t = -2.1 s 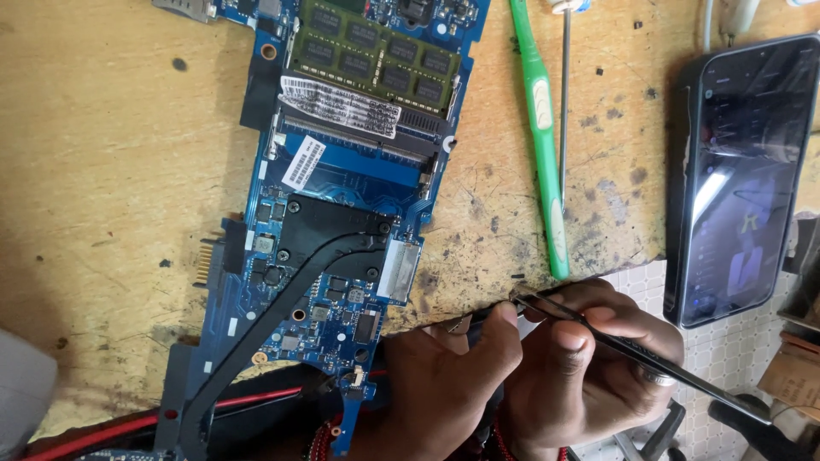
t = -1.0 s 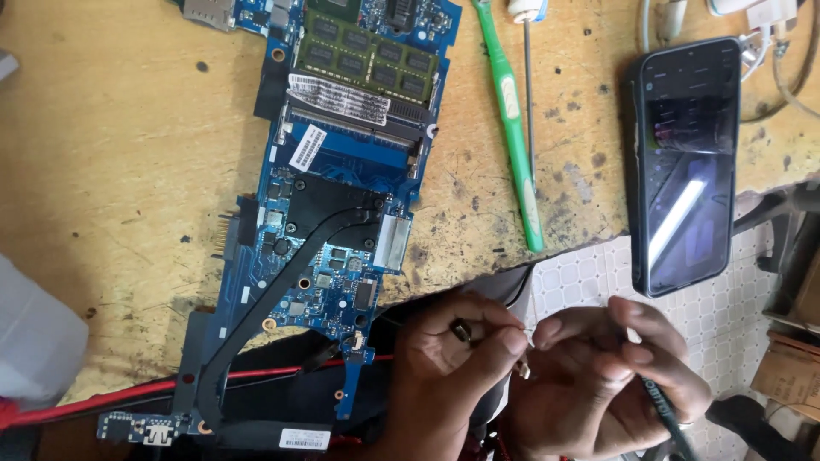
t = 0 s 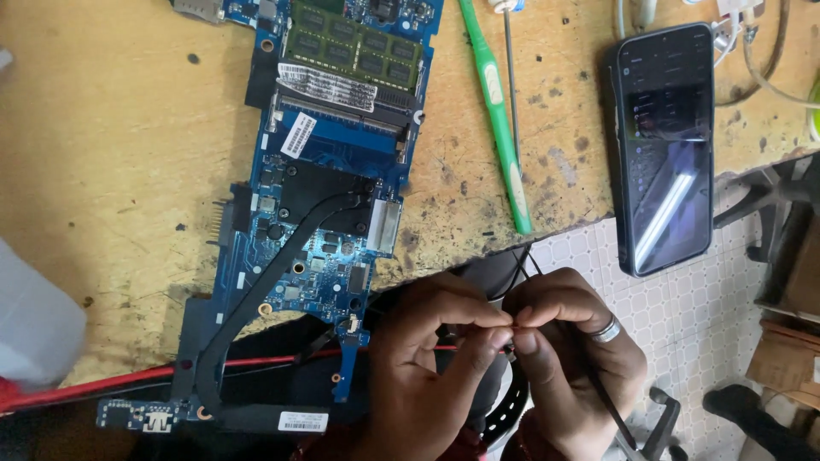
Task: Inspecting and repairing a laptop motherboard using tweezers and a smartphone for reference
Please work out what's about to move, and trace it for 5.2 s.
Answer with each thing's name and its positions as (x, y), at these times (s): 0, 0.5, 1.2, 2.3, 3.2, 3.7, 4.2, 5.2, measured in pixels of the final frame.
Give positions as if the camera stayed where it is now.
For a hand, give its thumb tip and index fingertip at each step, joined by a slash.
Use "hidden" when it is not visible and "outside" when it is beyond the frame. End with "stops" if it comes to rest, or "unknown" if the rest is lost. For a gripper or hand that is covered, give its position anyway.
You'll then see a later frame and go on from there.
black metal tweezers: (583, 361) (590, 363) (580, 362) (572, 351) (581, 356) (583, 377) (573, 341) (574, 351)
small cable with connectors: (509, 333) (515, 334) (520, 337) (506, 328) (523, 345) (520, 356) (520, 353) (512, 342)
left hand: (504, 324)/(506, 325) (510, 325)/(508, 327) (517, 334)/(518, 339) (502, 324)/(498, 330) (511, 332)/(522, 337) (512, 338)/(522, 357) (499, 332)/(511, 358) (506, 336)/(504, 343)
right hand: (523, 330)/(523, 322) (525, 330)/(524, 325) (525, 340)/(528, 340) (516, 320)/(513, 319) (525, 350)/(529, 344) (525, 362)/(529, 362) (559, 338)/(560, 350) (528, 333)/(522, 332)

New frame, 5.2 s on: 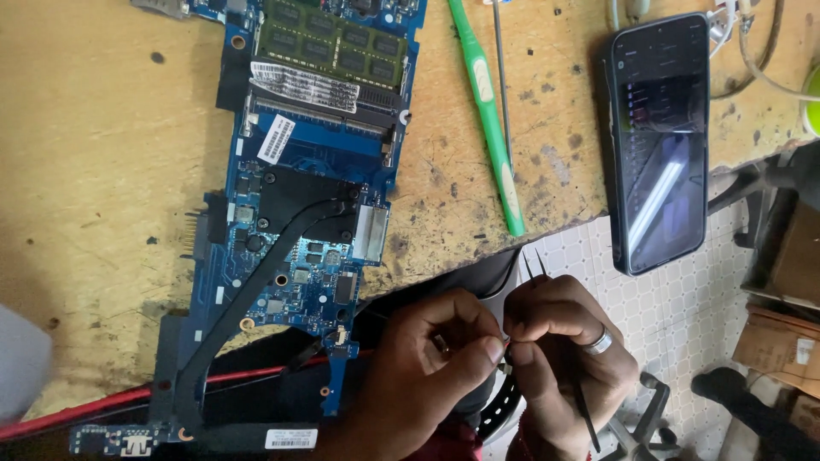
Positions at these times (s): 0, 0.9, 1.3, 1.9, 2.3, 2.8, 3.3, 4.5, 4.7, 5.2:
black metal tweezers: (568, 359) (555, 346) (561, 352) (562, 357) (563, 357) (563, 330) (575, 340) (551, 300) stops
small cable with connectors: (505, 348) (497, 328) (498, 334) (502, 340) (503, 344) (473, 315) (467, 298) (476, 287) stops
left hand: (499, 342)/(496, 348) (486, 320)/(495, 324) (487, 323)/(492, 329) (495, 336)/(496, 339) (497, 340)/(498, 339) (467, 288)/(480, 305) (463, 276)/(467, 297) (466, 276)/(473, 300) (467, 277)/(473, 303) (468, 277)/(471, 296)
right hand: (520, 341)/(514, 339) (510, 312)/(504, 310) (512, 323)/(506, 317) (509, 331)/(509, 330) (516, 336)/(513, 331) (585, 345)/(550, 299) (538, 313)/(568, 323) (517, 298)/(534, 283) (524, 300)/(536, 289) (520, 294)/(532, 284)

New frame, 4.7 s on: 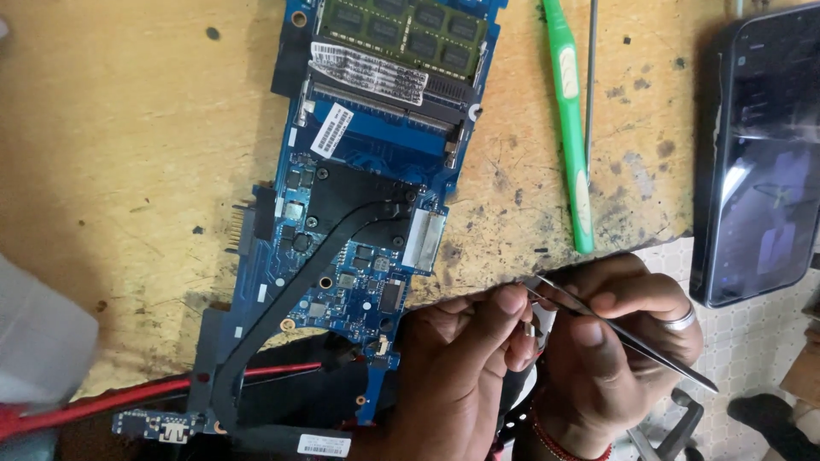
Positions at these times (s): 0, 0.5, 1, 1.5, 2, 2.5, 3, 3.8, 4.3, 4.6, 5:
black metal tweezers: (621, 333) (620, 331) (617, 330) (618, 331) (618, 330) (615, 333) (616, 329) (640, 359) (657, 406) (625, 382) (653, 421)
left hand: (518, 289)/(520, 316) (519, 289)/(518, 308) (517, 289)/(525, 282) (520, 287)/(521, 285) (518, 287)/(524, 299) (512, 288)/(510, 329) (509, 289)/(499, 329) (514, 291)/(513, 301) (504, 290)/(514, 302) (512, 292)/(515, 317) (509, 293)/(512, 307)
right hand: (585, 324)/(598, 311) (581, 318)/(593, 306) (578, 312)/(589, 302) (583, 315)/(596, 307) (585, 314)/(595, 304) (581, 313)/(599, 307) (582, 309)/(603, 306) (606, 342)/(625, 336) (591, 318)/(630, 385) (594, 323)/(613, 309) (633, 406)/(654, 364)

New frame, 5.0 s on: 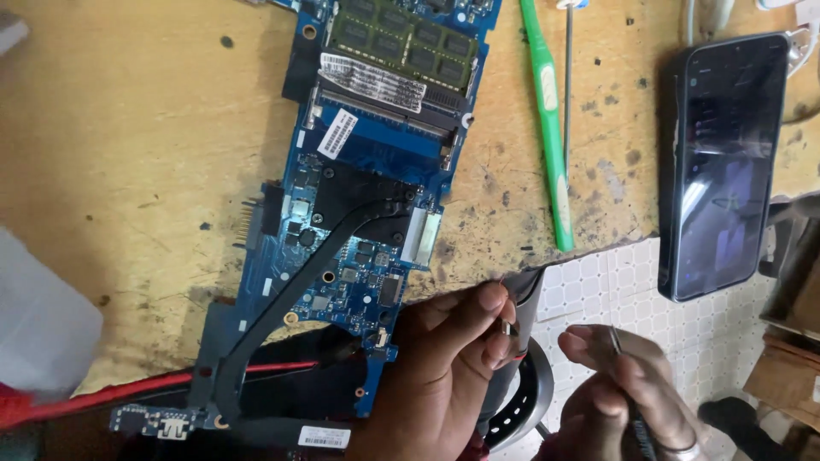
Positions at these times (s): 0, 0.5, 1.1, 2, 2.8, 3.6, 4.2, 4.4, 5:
black metal tweezers: (635, 410) (616, 347) (641, 324) (644, 306) (640, 305) (644, 310) (659, 331) (661, 342) (663, 329)
small cable with connectors: (505, 309) (504, 308) (509, 295) (516, 294) stops
left hand: (501, 295)/(504, 309) (497, 289)/(495, 309) (496, 287)/(502, 314) (503, 291)/(505, 306) (503, 290)/(504, 320) (505, 288)/(505, 301) (501, 290)/(480, 338) (501, 289)/(486, 323) (504, 291)/(487, 330)
right hand: (617, 397)/(635, 356) (561, 316)/(586, 326) (566, 297)/(598, 295) (568, 296)/(596, 287) (575, 294)/(597, 286) (573, 294)/(597, 288) (566, 294)/(599, 298) (561, 293)/(597, 301) (574, 303)/(607, 300)

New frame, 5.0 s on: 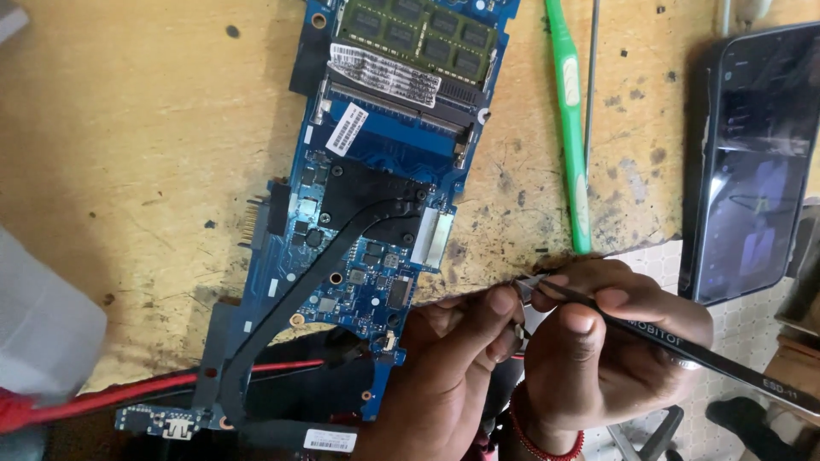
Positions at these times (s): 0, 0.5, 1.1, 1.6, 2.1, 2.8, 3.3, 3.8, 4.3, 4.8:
black metal tweezers: (675, 342) (673, 341) (672, 339) (671, 338) (671, 338) (671, 337) (671, 340) (660, 348) (677, 357) (680, 340)
left hand: (506, 294)/(489, 334) (508, 293)/(496, 320) (509, 295)/(491, 332) (508, 294)/(491, 322) (507, 293)/(490, 332) (507, 292)/(492, 329) (507, 293)/(492, 333) (509, 294)/(495, 332) (509, 295)/(501, 303) (511, 293)/(497, 304)

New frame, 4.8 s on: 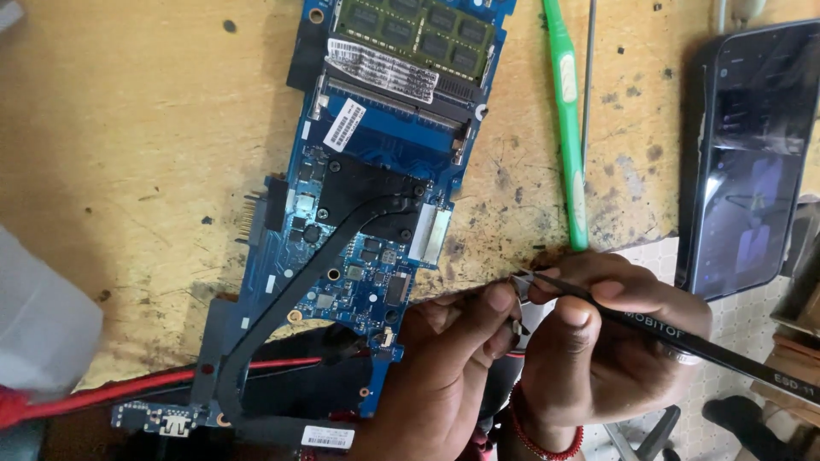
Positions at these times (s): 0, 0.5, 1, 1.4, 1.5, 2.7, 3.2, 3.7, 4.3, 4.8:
black metal tweezers: (674, 334) (670, 335) (668, 333) (670, 345) (669, 356) (653, 339) (648, 332) (650, 338) (644, 326) (653, 340)
left hand: (507, 290)/(494, 301) (504, 291)/(481, 335) (504, 290)/(482, 337) (505, 290)/(486, 327) (506, 289)/(485, 333) (510, 288)/(492, 334) (509, 287)/(502, 324) (508, 291)/(530, 272) (512, 290)/(507, 321) (509, 291)/(505, 324)

